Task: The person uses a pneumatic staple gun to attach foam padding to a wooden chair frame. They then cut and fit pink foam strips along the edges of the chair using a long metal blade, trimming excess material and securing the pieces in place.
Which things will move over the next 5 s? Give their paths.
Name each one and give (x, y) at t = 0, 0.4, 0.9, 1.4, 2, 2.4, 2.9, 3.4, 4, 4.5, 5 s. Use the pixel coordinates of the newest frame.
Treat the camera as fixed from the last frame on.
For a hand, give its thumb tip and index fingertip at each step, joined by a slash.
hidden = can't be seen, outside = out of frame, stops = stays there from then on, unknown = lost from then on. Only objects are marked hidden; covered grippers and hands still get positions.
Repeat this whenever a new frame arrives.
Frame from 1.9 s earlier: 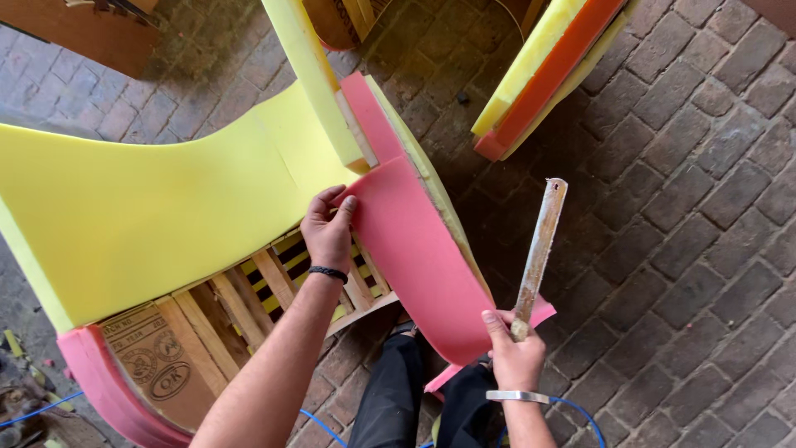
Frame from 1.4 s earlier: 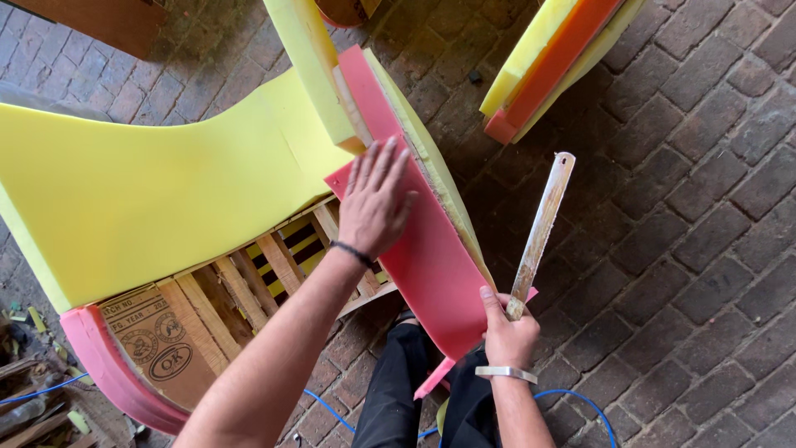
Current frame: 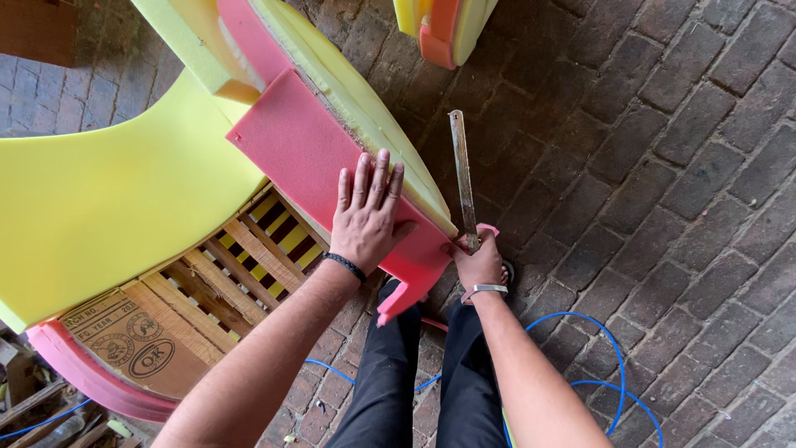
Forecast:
long metal blade: (464, 178) (472, 189) (492, 173) (372, 136) (334, 140) (324, 135) (318, 132) (345, 152) (396, 176) (418, 208) (497, 280)
wide pink foam sheet: (326, 174) (331, 171) (341, 156) (348, 165) (336, 161) (346, 167) (347, 166) (362, 165) (354, 161) (366, 194) (352, 186)
left hand: (414, 228)/(398, 168) (443, 252)/(431, 202) (446, 240)/(434, 190) (299, 112)/(254, 82) (278, 98)/(274, 95) (278, 94)/(281, 94) (275, 90)/(284, 93) (289, 97)/(292, 95) (361, 189)/(363, 194) (344, 190)/(345, 190) (284, 157)/(281, 149)
right hand: (445, 247)/(467, 242) (450, 248)/(472, 235) (467, 238)/(480, 235) (389, 240)/(392, 198) (382, 223)/(365, 179) (376, 210)/(357, 169) (370, 209)/(353, 172) (398, 239)/(384, 206) (432, 244)/(425, 220) (438, 259)/(435, 238) (474, 302)/(477, 294)

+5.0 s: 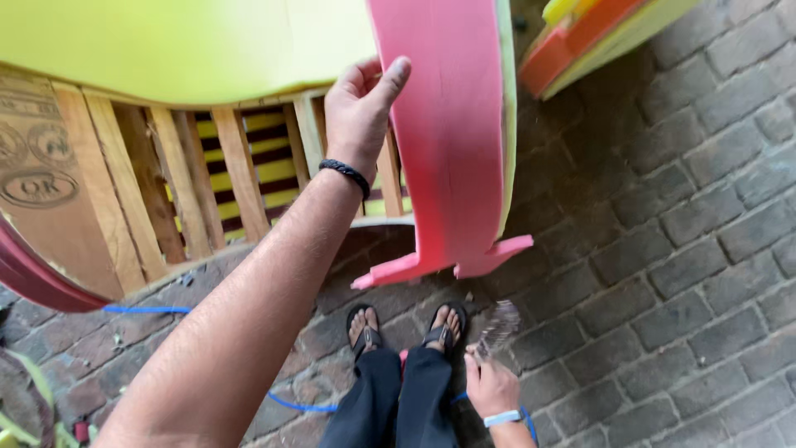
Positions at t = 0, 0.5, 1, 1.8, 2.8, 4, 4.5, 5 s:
long metal blade: (498, 330) outside outside outside (416, 291) (390, 267) (414, 363) (529, 265)
wide pink foam sheet: (442, 149) (438, 125) (428, 164) (404, 193) (398, 238) (392, 246) (394, 269) (345, 288)
left hand: (403, 70)/(389, 66) (407, 59)/(406, 66) (388, 153)/(391, 154) (429, 214)/(416, 202) (405, 253)/(403, 250) (395, 253)/(389, 253) (388, 273)/(385, 275) (337, 299)/(329, 299)
right hand: (463, 342)/(467, 335) outside outside (467, 43)/(472, 27) (360, 303)/(352, 300) (317, 275)/(314, 276) (340, 373)/(335, 370) (458, 323)/(452, 314)

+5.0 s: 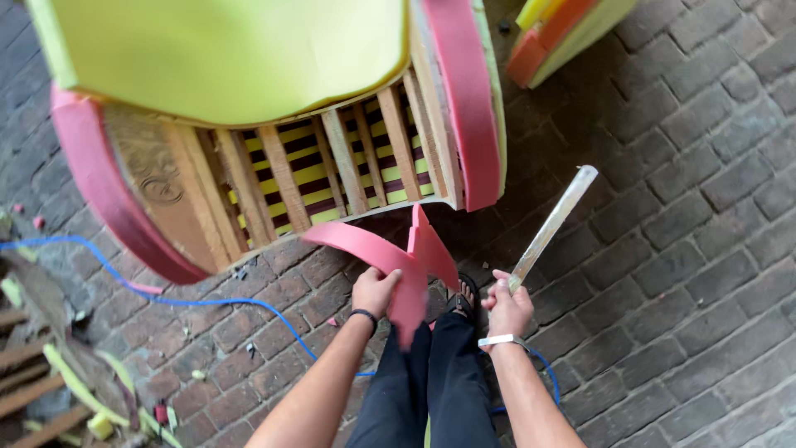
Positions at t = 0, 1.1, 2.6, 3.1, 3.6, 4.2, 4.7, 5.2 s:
long metal blade: (551, 227) (98, 121) outside outside outside outside outside outside
wide pink foam sheet: (404, 261) (27, 392) outside outside outside outside outside outside
left hand: (400, 269)/(391, 272) (62, 413)/(59, 401) outside outside outside outside outside outside
right hand: (498, 278)/(492, 272) (181, 236)/(184, 235) outside outside outside outside outside outside

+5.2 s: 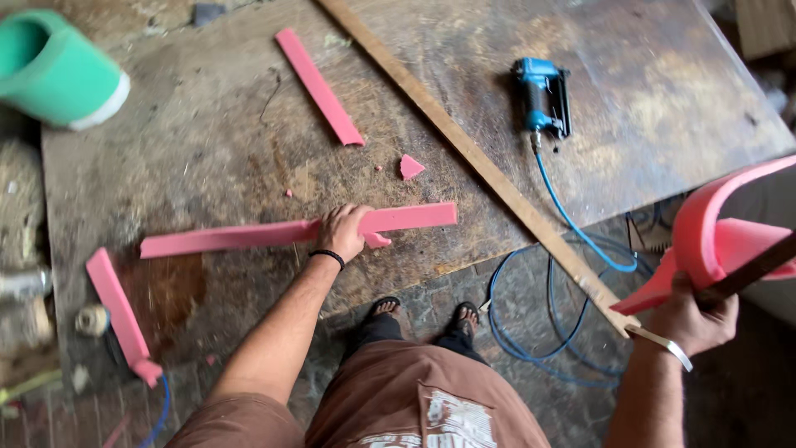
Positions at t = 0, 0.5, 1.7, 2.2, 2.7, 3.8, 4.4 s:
long metal blade: (752, 270) (452, 111) outside outside outside outside outside
wide pink foam sheet: (715, 243) (530, 132) hidden hidden hidden hidden hidden
long pink foam strip: (298, 231) (313, 216) (313, 216) hidden hidden hidden hidden
left hand: (359, 231)/(368, 209) (316, 273)/(304, 257) outside outside outside outside outside
right hand: (680, 274)/(705, 268) (463, 198)/(459, 186) outside outside outside outside outside

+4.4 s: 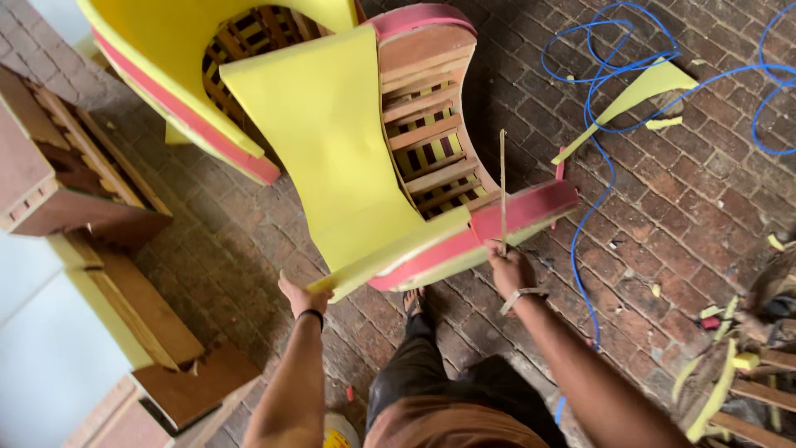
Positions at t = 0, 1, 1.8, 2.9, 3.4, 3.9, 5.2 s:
long metal blade: (502, 189) (548, 102) (691, 174) (558, 286) (612, 240) (585, 238) (455, 180)
wooden chair frame with yellow foam padding: (386, 156) (404, 119) (509, 82) (527, 84) (523, 96) stops
left hand: (335, 292)/(292, 264) (406, 143)/(387, 143) (549, 149)/(539, 144) (551, 209)/(585, 178) (629, 197)/(654, 168) (628, 208)/(654, 183) (542, 192)/(565, 177)
right hand: (491, 244)/(486, 240) (556, 145)/(561, 130) (646, 185)/(633, 186) (530, 303)/(528, 294) (586, 254)/(577, 250) (564, 239)/(552, 234) (435, 184)/(427, 178)

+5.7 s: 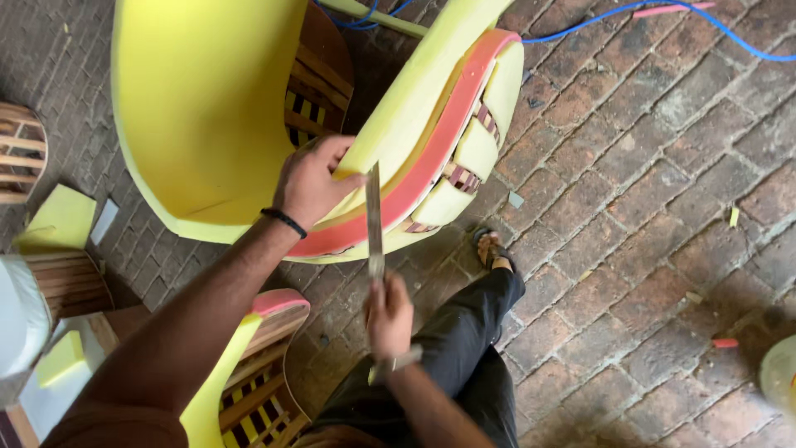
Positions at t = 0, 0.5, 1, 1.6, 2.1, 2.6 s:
long metal blade: (374, 224) (353, 215) (364, 207) (423, 408) (450, 359) (458, 185)
wooden chair frame with yellow foam padding: (305, 124) (305, 124) (305, 124) (268, 124) (262, 118) (262, 118)
triangular yellow foam piece: (429, 75) (421, 102) (436, 137) (438, 283) stops
left hand: (367, 181)/(355, 150) (306, 209)/(307, 202) (291, 196)/(296, 185) (349, 238)/(357, 207) (339, 292)/(349, 261) (401, 294)/(408, 298)
right hand: (375, 270)/(370, 266) (347, 261)/(346, 255) (343, 275)/(339, 277) (379, 429)/(375, 426) (382, 394)/(381, 384) outside

